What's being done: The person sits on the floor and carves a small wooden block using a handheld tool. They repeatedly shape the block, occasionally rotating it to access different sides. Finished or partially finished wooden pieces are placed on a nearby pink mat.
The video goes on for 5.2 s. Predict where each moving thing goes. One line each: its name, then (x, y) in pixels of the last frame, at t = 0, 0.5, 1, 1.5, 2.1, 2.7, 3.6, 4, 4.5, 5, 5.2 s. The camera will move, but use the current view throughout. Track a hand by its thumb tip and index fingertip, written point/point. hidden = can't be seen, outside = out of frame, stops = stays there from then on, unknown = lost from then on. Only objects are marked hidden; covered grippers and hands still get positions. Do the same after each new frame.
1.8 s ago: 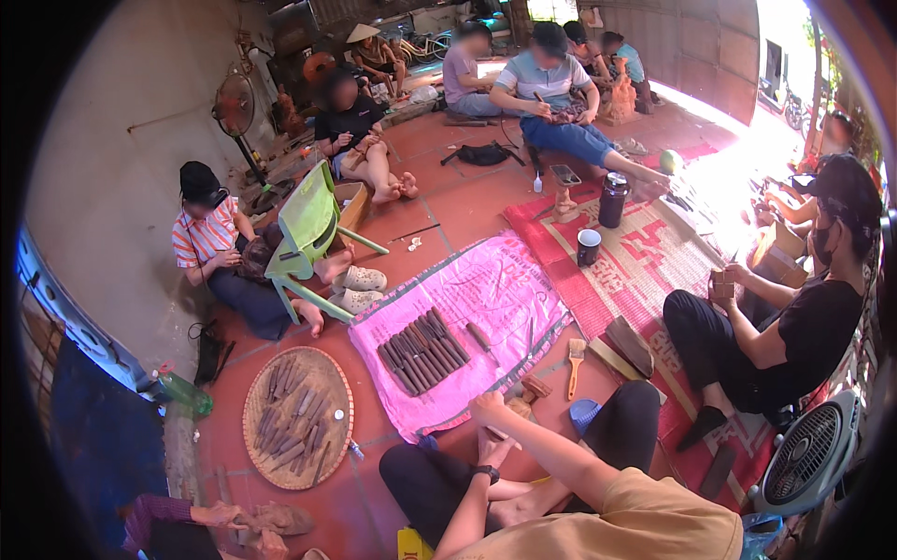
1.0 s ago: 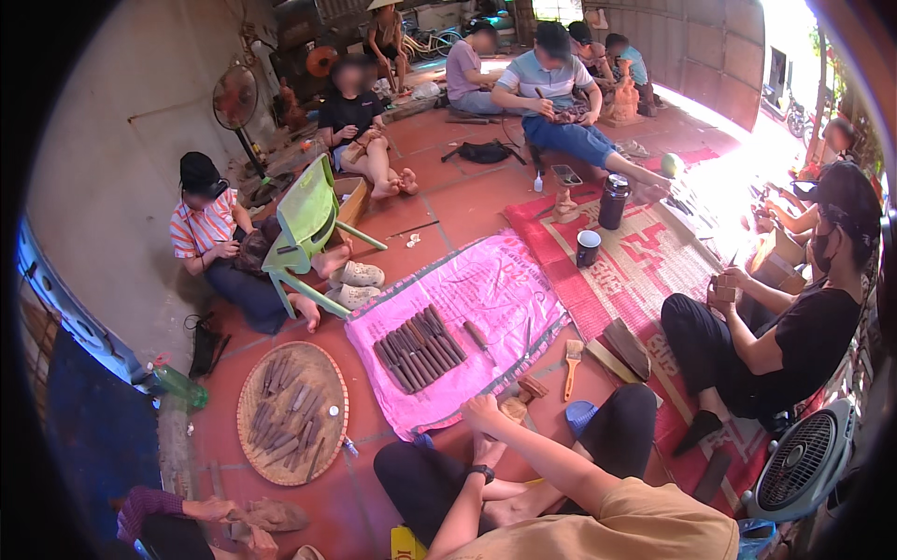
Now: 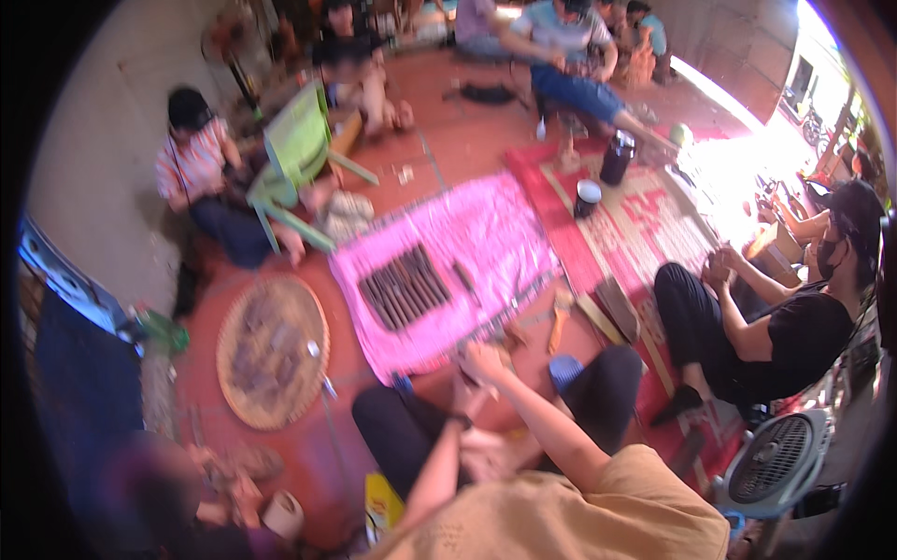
small piece of sandpaper: hidden (519, 380) (517, 376) (521, 381) (518, 381) (517, 377) (512, 371) (475, 358) (469, 359) stops
left hand: (495, 378)/(470, 356) (456, 366)/(455, 360) (475, 362)/(462, 356) (466, 366)/(464, 373) (463, 369)/(457, 363) (474, 362)/(470, 365) (463, 358)/(450, 355) (462, 358)/(453, 361) (460, 357)/(458, 363) stops
right hand: (459, 354)/(472, 355) (520, 368)/(513, 370) (518, 373)/(517, 379) (520, 373)/(519, 378) (520, 373)/(518, 378) (516, 374)/(512, 378) (511, 372)/(506, 373) (471, 360)/(472, 356) stops

